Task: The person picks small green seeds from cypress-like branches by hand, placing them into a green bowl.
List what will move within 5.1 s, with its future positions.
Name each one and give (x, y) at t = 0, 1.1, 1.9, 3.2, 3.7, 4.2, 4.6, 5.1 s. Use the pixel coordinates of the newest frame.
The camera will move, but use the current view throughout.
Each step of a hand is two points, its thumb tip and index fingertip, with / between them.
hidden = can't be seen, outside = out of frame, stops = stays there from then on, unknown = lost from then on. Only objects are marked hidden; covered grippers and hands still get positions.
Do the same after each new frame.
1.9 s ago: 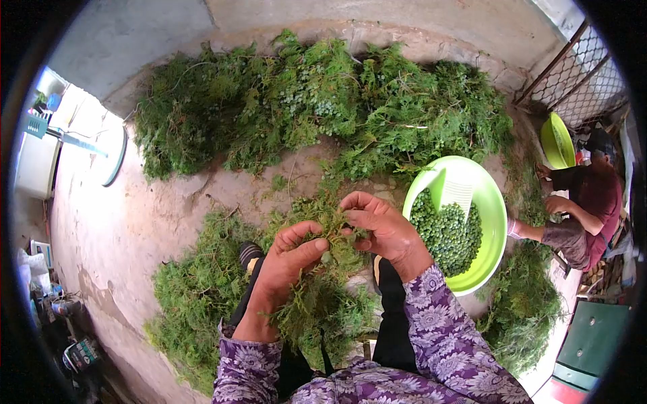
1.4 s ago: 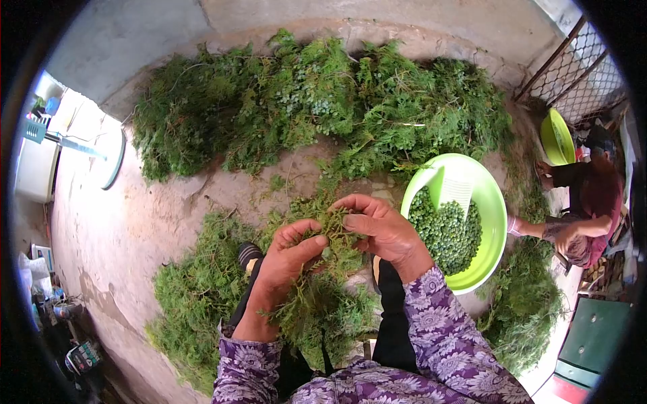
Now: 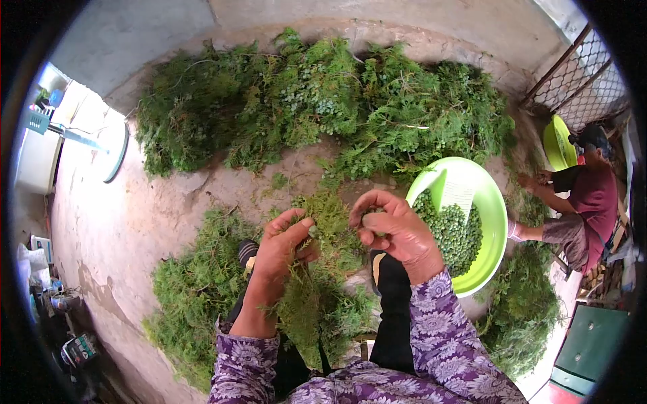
small cypress sprig: hidden hidden hidden hidden (287, 207) (285, 241) (301, 286) (345, 385)
handful of green seeds: (372, 222) (351, 226) (401, 215) hidden hidden hidden hidden hidden
left hand: (308, 218)/(307, 213) (313, 214)/(311, 212) (275, 206)/(282, 211) (340, 329)/(342, 316) (310, 316)/(308, 306) (304, 312)/(305, 305) outside unknown
right hand: (365, 219)/(359, 209) (330, 236)/(335, 221) (395, 200)/(393, 194) (344, 215)/(349, 209) (290, 226)/(292, 221) (283, 242)/(286, 240) (349, 329)/(339, 323) (354, 392)/(343, 378)

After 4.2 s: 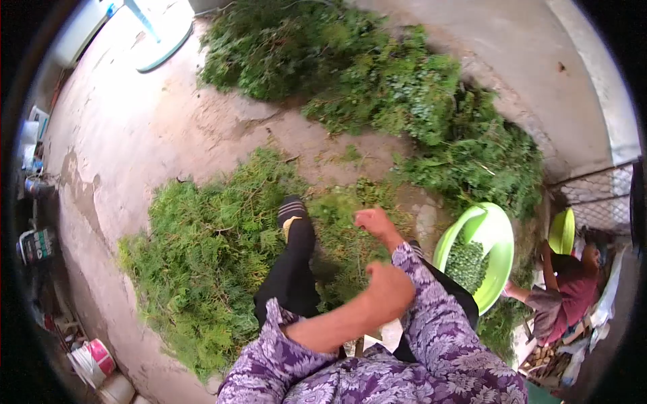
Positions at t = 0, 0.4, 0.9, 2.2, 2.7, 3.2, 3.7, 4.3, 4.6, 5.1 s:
small cypress sprig: (356, 216) (384, 269) (433, 369) outside outside outside outside outside outside (425, 389)
handful of green seeds: hidden hidden hidden hidden hidden outside hidden hidden hidden (463, 383)
left hand: (392, 296)/(393, 289) outside/(482, 397) unknown
right hand: (356, 217)/(354, 216) (443, 319)/(433, 312) (438, 376)/(429, 363) outside/(476, 401) outside (481, 400)/(474, 390) outside outside outside (471, 379)/(470, 375)

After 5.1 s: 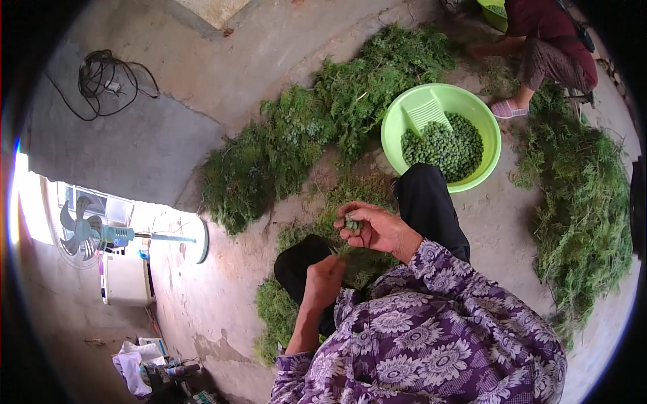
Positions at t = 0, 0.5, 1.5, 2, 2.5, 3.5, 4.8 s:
left hand: (344, 263)/(341, 269) (342, 249)/(330, 235) (336, 257)/(333, 255) (324, 260)/(319, 256) (257, 229)/(262, 230) (234, 222)/(238, 220) (227, 231)/(230, 227)
right hand: (351, 215)/(342, 213) (359, 194)/(338, 211) (410, 148)/(404, 143) (456, 172)/(459, 172) (370, 145)/(368, 147) (316, 235)/(320, 234) (331, 206)/(332, 206)

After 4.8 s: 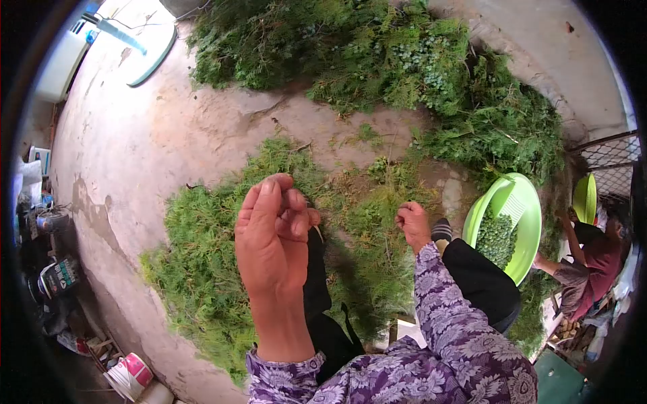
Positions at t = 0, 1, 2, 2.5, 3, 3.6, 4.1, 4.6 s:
long-stemmed cypress branch: (386, 212) (386, 212) (386, 212) (386, 212) (386, 212) (386, 212) (360, 193) (386, 220)
left hand: (266, 184)/(284, 179) (434, 246)/(435, 238) (423, 251)/(419, 240) (418, 250)/(416, 242) (384, 214)/(392, 213) (282, 173)/(298, 168) (290, 172)/(311, 165) (297, 173)/(319, 169)
right hand: (399, 209)/(400, 208) (366, 210)/(368, 207) (344, 169)/(344, 170) (328, 183)/(329, 182) (346, 192)/(337, 190) (495, 218)/(503, 215) (348, 204)/(353, 192) (391, 199)/(391, 192)

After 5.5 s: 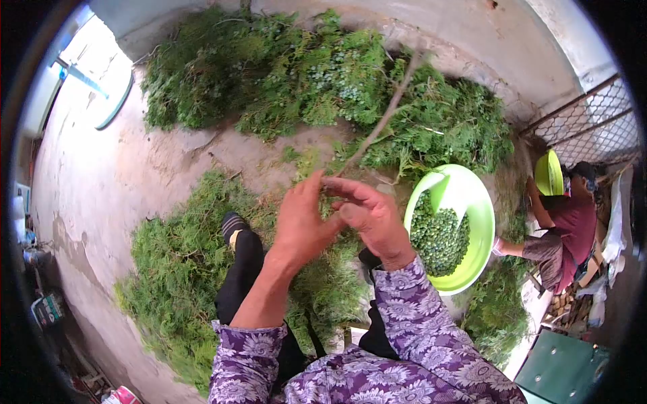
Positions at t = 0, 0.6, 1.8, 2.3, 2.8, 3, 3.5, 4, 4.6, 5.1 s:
long-stemmed cypress branch: (321, 207) (403, 201) (319, 204) (305, 198) (354, 195) (353, 198) (303, 203) (321, 204) (318, 200) (322, 198)
left hand: (341, 214)/(326, 178) (320, 166)/(329, 164) (254, 159)/(279, 152) (240, 158)/(268, 146) (255, 160)/(286, 151) (252, 162)/(279, 154) (236, 162)/(264, 149) (251, 157)/(279, 153) stops
right hand: (342, 206)/(330, 182) (440, 182)/(425, 171) (351, 210)/(350, 206) (364, 203)/(356, 195) (344, 212)/(341, 205) (345, 215)/(344, 229) (370, 200)/(341, 201) (381, 200)/(368, 200) (331, 254)/(330, 229) (333, 244)/(334, 226)

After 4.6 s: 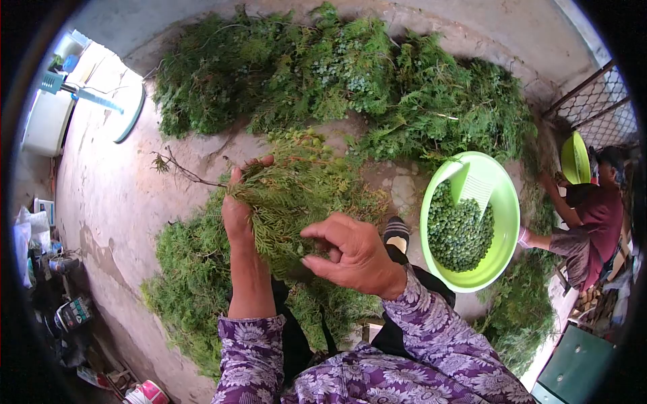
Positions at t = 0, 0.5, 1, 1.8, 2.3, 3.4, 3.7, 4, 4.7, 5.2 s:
long-stemmed cypress branch: (283, 207) (285, 206) (255, 199) (298, 208) (297, 212) (304, 213) (305, 212) (303, 213) (289, 215) (296, 213)
left hand: (237, 167)/(266, 158) (241, 165)/(269, 159) (215, 172)/(239, 157) (252, 170)/(283, 160) (258, 171)/(287, 164) (266, 172)/(291, 169) (267, 172)/(290, 170) (267, 172)/(291, 171) (242, 174)/(272, 165) (254, 173)/(282, 166)
right hand: (312, 259)/(309, 234) (313, 249)/(314, 231) (321, 254)/(318, 252) (325, 219)/(331, 200) (320, 219)/(324, 202) (331, 209)/(327, 198) (322, 220)/(321, 200) (329, 213)/(327, 203) (340, 203)/(336, 208) (325, 210)/(319, 198)

